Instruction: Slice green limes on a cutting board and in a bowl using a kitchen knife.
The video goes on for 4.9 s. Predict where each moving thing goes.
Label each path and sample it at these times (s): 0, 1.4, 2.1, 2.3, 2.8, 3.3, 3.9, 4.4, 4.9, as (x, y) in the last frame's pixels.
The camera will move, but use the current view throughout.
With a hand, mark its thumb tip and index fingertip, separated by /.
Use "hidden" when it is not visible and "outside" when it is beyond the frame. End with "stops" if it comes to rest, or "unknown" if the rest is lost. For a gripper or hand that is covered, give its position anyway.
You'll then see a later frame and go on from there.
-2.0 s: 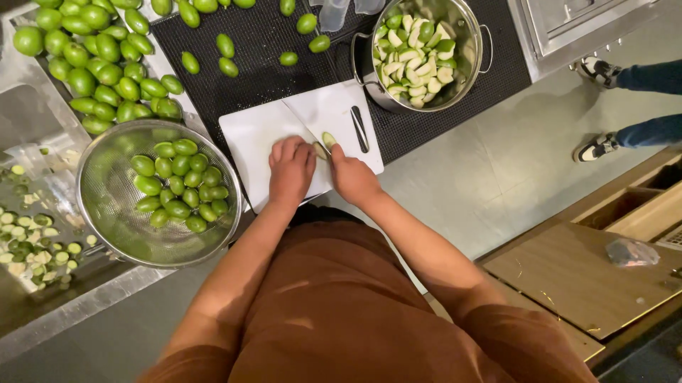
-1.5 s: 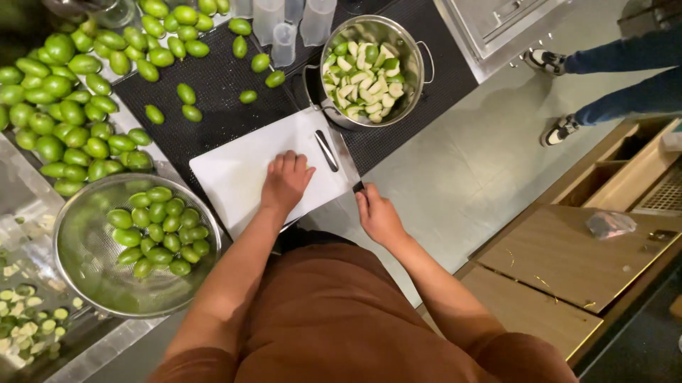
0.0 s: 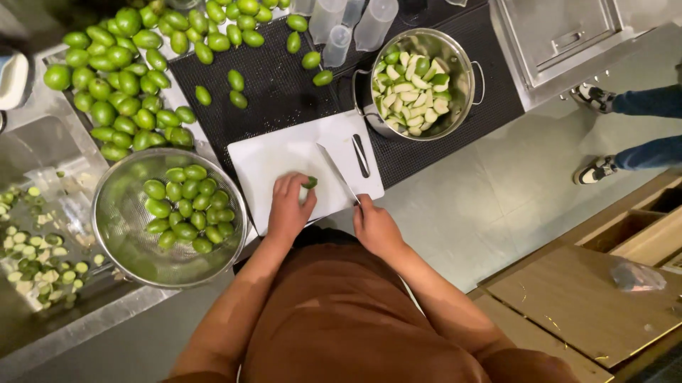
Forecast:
kitchen knife: (342, 178) (322, 188) (314, 180) (323, 194) (348, 207) (331, 190) (320, 184) (324, 193) (371, 226)
green lime: (309, 183) (310, 183) (312, 185) (310, 184) (307, 181) (311, 175) (312, 175) (319, 165) (327, 154)
left hand: (313, 191)/(307, 180) (308, 194)/(304, 183) (311, 193)/(310, 180) (313, 197)/(323, 182) (312, 187)/(312, 175) (312, 184)/(309, 176) (311, 184)/(308, 178) (310, 177)/(319, 174) (333, 163)/(334, 150)
right hand: (355, 209)/(358, 200) (346, 214)/(348, 207) (340, 205)/(339, 199) (342, 209)/(339, 200) (369, 233)/(373, 230) (348, 221)/(353, 218) (342, 215)/(342, 206) (341, 212)/(339, 202) (391, 251)/(398, 248)

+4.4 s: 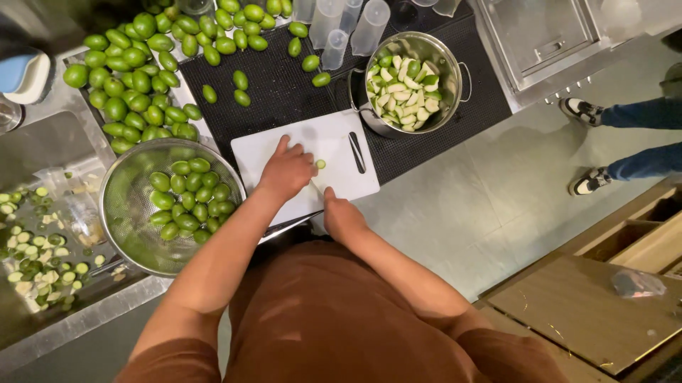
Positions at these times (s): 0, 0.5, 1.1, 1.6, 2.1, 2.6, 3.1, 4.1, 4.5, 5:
kitchen knife: (317, 189) (362, 221) (372, 198) (318, 175) (308, 167) (315, 174) (291, 186) (280, 197) (259, 180) (282, 184)
green lime: (312, 160) (319, 148) hidden hidden hidden hidden hidden hidden hidden hidden
green lime: hidden hidden hidden hidden hidden (199, 164) (257, 196) (252, 189) (252, 192) (263, 189)
left hand: (303, 172)/(312, 169) (325, 157)/(326, 144) (310, 155)/(308, 152) (3, 179)/outside (132, 102)/(136, 98) (212, 173)/(191, 160) (267, 199)/(256, 188) (256, 195)/(247, 191) (257, 199)/(245, 191) (268, 197)/(260, 189)
right hand: (333, 207)/(331, 198) (382, 245)/(389, 242) (384, 225)/(389, 223) (336, 200)/(342, 195) (327, 189)/(331, 183) (338, 189)/(339, 182) (312, 207)/(316, 202) (308, 220)/(309, 210) (288, 198)/(291, 194) (308, 203)/(315, 198)

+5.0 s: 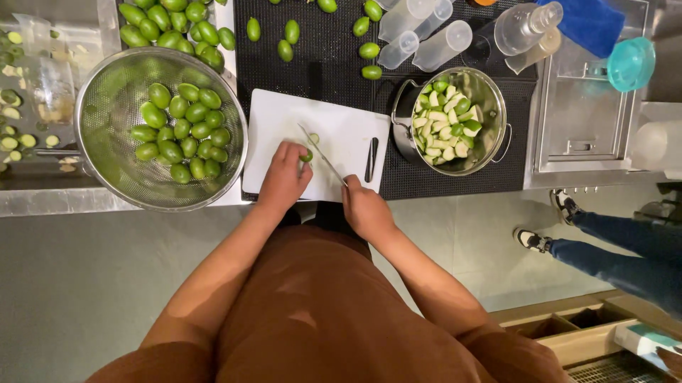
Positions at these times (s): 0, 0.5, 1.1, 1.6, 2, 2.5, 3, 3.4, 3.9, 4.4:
kitchen knife: (326, 160) (321, 169) (323, 168) (332, 178) (343, 188) (349, 182) (338, 175) (330, 167) (333, 171) (376, 214)
green lime: (306, 155) (307, 155) (312, 158) (314, 158) (315, 158) (317, 158) (319, 156) (318, 158) (330, 153) (343, 148)
left hand: (306, 166)/(303, 154) (306, 163)/(302, 158) (305, 166)/(316, 150) (316, 177)/(324, 165) (322, 172)/(330, 165) (319, 163)/(316, 154) (318, 164)/(315, 155) (318, 163)/(316, 154) (319, 162)/(333, 154) (346, 157)/(349, 147)
right hand: (344, 188)/(350, 185) (341, 195)/(344, 192) (340, 189)/(338, 179) (350, 197)/(348, 188) (356, 202)/(358, 197) (367, 211)/(373, 207) (353, 204)/(361, 204) (346, 198)/(351, 195) (337, 187)/(343, 186) (393, 240)/(400, 240)

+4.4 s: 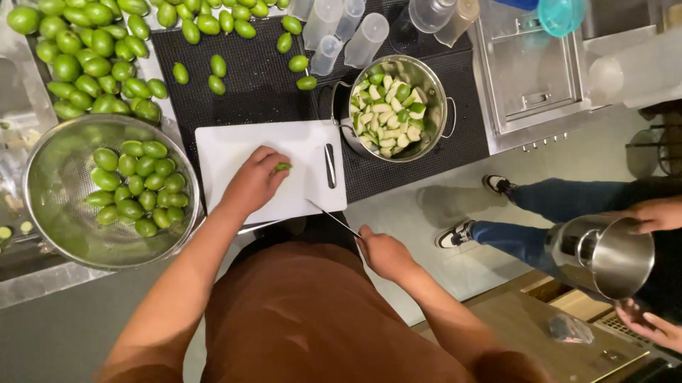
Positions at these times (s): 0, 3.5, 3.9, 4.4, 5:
kitchen knife: (337, 220) hidden (303, 208) (290, 189) (316, 199)
green lime: hidden hidden (54, 96) (235, 238) (297, 194)
left hand: (287, 174)/(288, 164) (121, 95)/(88, 82) (82, 104)/(40, 87) (239, 238)/(231, 226) (303, 200)/(294, 188)

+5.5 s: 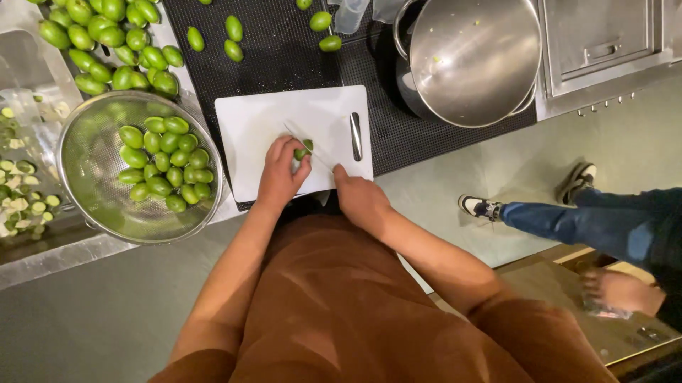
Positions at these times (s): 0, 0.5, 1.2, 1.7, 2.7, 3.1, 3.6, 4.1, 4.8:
kitchen knife: (317, 153) (306, 129) (305, 160) (292, 144) (326, 165) (312, 162) (300, 148) (325, 179) (339, 192)
green lime: (302, 152) (308, 160) (301, 146) (302, 148) (302, 142) (302, 143) (296, 146) (286, 152) (418, 74)
left hand: (307, 159)/(300, 148) (308, 172)/(302, 154) (294, 162)/(287, 155) (295, 165)/(294, 150) (300, 158)/(288, 143) (298, 158)/(291, 148) (295, 159)/(289, 148) (296, 169)/(308, 157) (352, 105)/(341, 76)
right hand: (342, 184)/(340, 171) (328, 161)/(330, 153) (334, 188)/(334, 177) (324, 174)/(322, 162) (348, 191)/(352, 188) (334, 193)/(339, 190) (324, 179)/(323, 170) (339, 205)/(339, 198) (363, 219)/(368, 215)

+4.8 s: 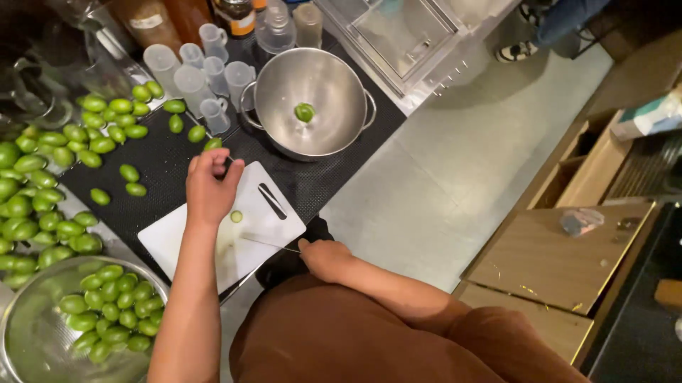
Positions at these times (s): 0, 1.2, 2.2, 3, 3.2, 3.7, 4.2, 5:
kitchen knife: (274, 245) (301, 214) (284, 210) (229, 224) (219, 226) (214, 242) (195, 238) (204, 211)
green lime: hidden hidden hidden (157, 249) (170, 249) (195, 251) (194, 251) (172, 250)
left hand: (243, 170)/(223, 153) outside (28, 233)/outside (171, 253)/(141, 244) (186, 255)/(157, 249) (208, 257)/(190, 250) (205, 258)/(190, 250) (167, 262)/(159, 242)
right hand: (305, 257)/(309, 251) (322, 229)/(330, 224) (304, 227)/(313, 222) (255, 243)/(260, 233) (246, 247)/(251, 238) (245, 257)/(245, 246) (233, 251)/(236, 246) (224, 234)/(228, 240)

